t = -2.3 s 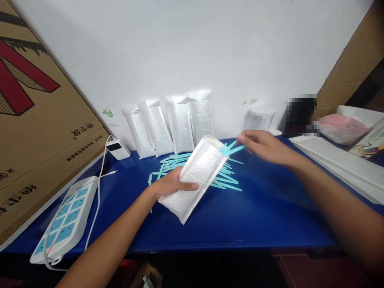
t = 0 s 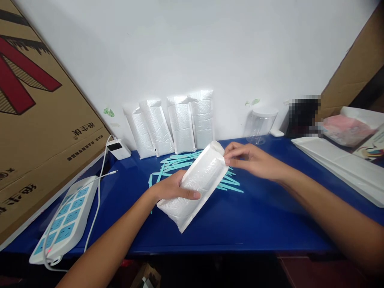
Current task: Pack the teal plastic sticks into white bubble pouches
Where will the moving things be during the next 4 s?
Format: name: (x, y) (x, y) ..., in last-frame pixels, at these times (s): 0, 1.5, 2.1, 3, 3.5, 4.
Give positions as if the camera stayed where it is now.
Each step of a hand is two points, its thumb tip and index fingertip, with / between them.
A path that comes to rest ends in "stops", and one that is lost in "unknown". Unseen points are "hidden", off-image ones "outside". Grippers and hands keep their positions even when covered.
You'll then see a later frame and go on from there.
white bubble pouch: (194, 186) (226, 114) (222, 119) stops
white bubble pouch: hidden hidden hidden hidden (191, 195) (202, 211)
white bubble pouch: (346, 168) hidden hidden hidden (188, 187) (206, 200)
left hand: (202, 198)/(207, 180) (197, 163)/(198, 166) (197, 166)/(196, 168) (199, 174)/(200, 169) (199, 186)/(204, 171) (196, 171)/(203, 168)
right hand: (225, 162)/(222, 164) (234, 119)/(234, 115) (271, 135)/(273, 133) unknown

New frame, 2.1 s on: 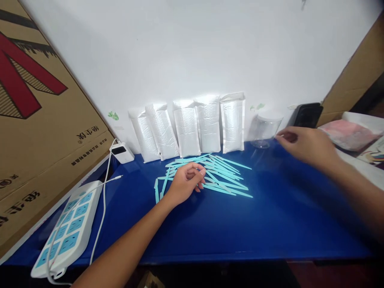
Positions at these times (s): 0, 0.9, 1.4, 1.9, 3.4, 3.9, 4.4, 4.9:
white bubble pouch: hidden hidden (205, 202) (215, 218) (193, 186) (190, 214) (183, 203) (167, 186)
white bubble pouch: hidden hidden (203, 193) (222, 207) hidden (295, 179) stops
left hand: (208, 171)/(205, 173) (211, 180)/(210, 174) (213, 193)/(216, 177) (207, 176)/(213, 174) (191, 167)/(217, 174) (205, 178)/(228, 193) (201, 178)/(216, 171) (173, 156)/(195, 156)

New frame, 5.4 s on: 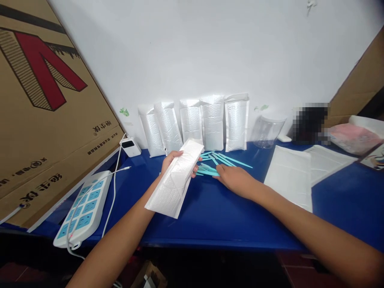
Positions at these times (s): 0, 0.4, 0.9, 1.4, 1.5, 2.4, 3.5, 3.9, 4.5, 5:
white bubble pouch: (175, 179) (177, 182) (180, 187) (182, 188) (182, 189) (185, 189) (191, 199) (190, 198) (185, 193) (184, 192)
bunch of teal plastic sticks: (210, 170) (229, 150) (229, 161) (227, 165) (227, 164) (226, 161) (228, 168) (234, 165) (233, 154) (226, 156)
left hand: (182, 152)/(200, 154) (186, 156)/(205, 157) (191, 163)/(214, 170) (194, 167)/(217, 177) (194, 166)/(217, 176) (196, 167)/(223, 175) (205, 177)/(229, 196) (203, 177)/(235, 180) (197, 172)/(226, 172) (196, 172)/(222, 180)
right hand: (216, 177)/(221, 175) (233, 157)/(237, 164) (235, 168)/(237, 175) (233, 170)/(232, 173) (232, 165)/(231, 169) (230, 149)/(234, 157) (222, 154)/(230, 165) (234, 146)/(244, 157) (254, 128)/(246, 135) (240, 136)/(237, 137)

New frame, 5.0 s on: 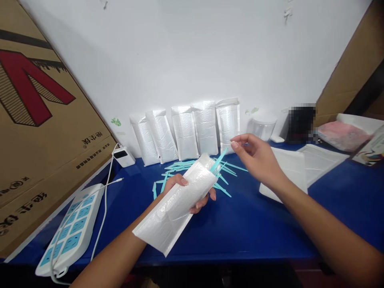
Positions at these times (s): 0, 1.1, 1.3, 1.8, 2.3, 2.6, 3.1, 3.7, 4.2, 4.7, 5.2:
white bubble pouch: (176, 205) (190, 177) (202, 175) (207, 178) (211, 178) (208, 177) (210, 176) (186, 168) (186, 169) (184, 166) (186, 176)
bunch of teal plastic sticks: (218, 162) (199, 137) (219, 146) (228, 149) (239, 152) (239, 146) hidden hidden hidden hidden hidden
bunch of teal plastic sticks: hidden hidden hidden hidden hidden hidden hidden (213, 171) (211, 166) (220, 150) (231, 138)
left hand: (188, 183)/(216, 189) (192, 199)/(203, 175) (194, 205)/(209, 179) (200, 205)/(214, 184) (201, 204)/(215, 180) (198, 203)/(213, 182) (197, 203)/(215, 185) (177, 179)/(203, 165) (180, 179)/(203, 166) (176, 177)/(200, 164) (177, 177)/(204, 172)
right hand: (230, 142)/(228, 142) (220, 159)/(222, 166) (228, 154)/(226, 157) (233, 147)/(233, 151) (237, 148)/(241, 155) (234, 149)/(235, 151) (241, 150)/(230, 172) (207, 181)/(219, 166) (221, 173)/(220, 173) (226, 158)/(230, 164) (235, 147)/(245, 154)

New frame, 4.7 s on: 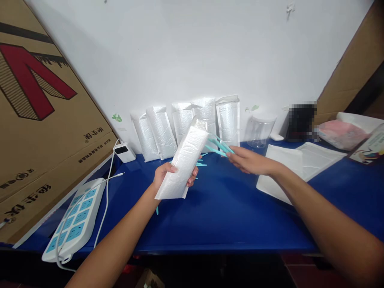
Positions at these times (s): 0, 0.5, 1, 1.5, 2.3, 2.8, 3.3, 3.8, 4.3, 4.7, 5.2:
white bubble pouch: (183, 161) (184, 171) (185, 173) (186, 173) (197, 180) (192, 167) (200, 171) (207, 172) (203, 170) (189, 165) (186, 174)
bunch of teal plastic sticks: (219, 146) (230, 134) (229, 139) (228, 150) (217, 144) (208, 138) (218, 151) hidden hidden hidden hidden
left hand: (175, 171)/(199, 159) (176, 171)/(203, 168) (176, 170)/(202, 173) (175, 169)/(200, 177) (185, 177)/(207, 191) (177, 190)/(197, 173) (186, 195)/(207, 177) (197, 202)/(212, 185) (190, 193)/(209, 177) (175, 182)/(201, 163) (183, 174)/(204, 172)
right hand: (224, 154)/(228, 160) (233, 143)/(243, 150) (239, 137)/(248, 152) (235, 145)/(247, 157) (229, 157)/(226, 164) (242, 144)/(232, 138) (223, 158)/(219, 164) (223, 149)/(227, 156) (224, 153)/(223, 157) (236, 143)/(222, 139) (199, 179)/(197, 173)

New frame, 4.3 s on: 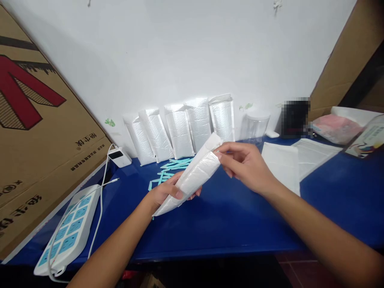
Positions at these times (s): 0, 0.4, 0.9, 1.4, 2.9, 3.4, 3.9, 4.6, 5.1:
white bubble pouch: (191, 175) (175, 171) (173, 181) (189, 166) (243, 122) stops
white bubble pouch: (280, 168) (280, 168) (280, 168) (280, 168) (280, 168) (266, 182) hidden (129, 166) (130, 164)
bunch of teal plastic sticks: hidden hidden hidden hidden (158, 179) (158, 179) (158, 179) (158, 179) (156, 189)
left hand: (183, 199)/(203, 180) (167, 188)/(194, 166) (175, 179)/(198, 175) (196, 176)/(197, 170) (185, 168)/(185, 167) (191, 177)/(193, 178) (185, 176)/(209, 178) (105, 142)/(153, 138) (105, 142)/(151, 139)
right hand: (214, 156)/(214, 160) (225, 145)/(212, 141) (191, 184)/(191, 176) (198, 169)/(196, 160) (269, 156)/(279, 150) (269, 160)/(281, 153) (240, 154)/(249, 154) (169, 181)/(174, 170) (161, 188)/(156, 187)

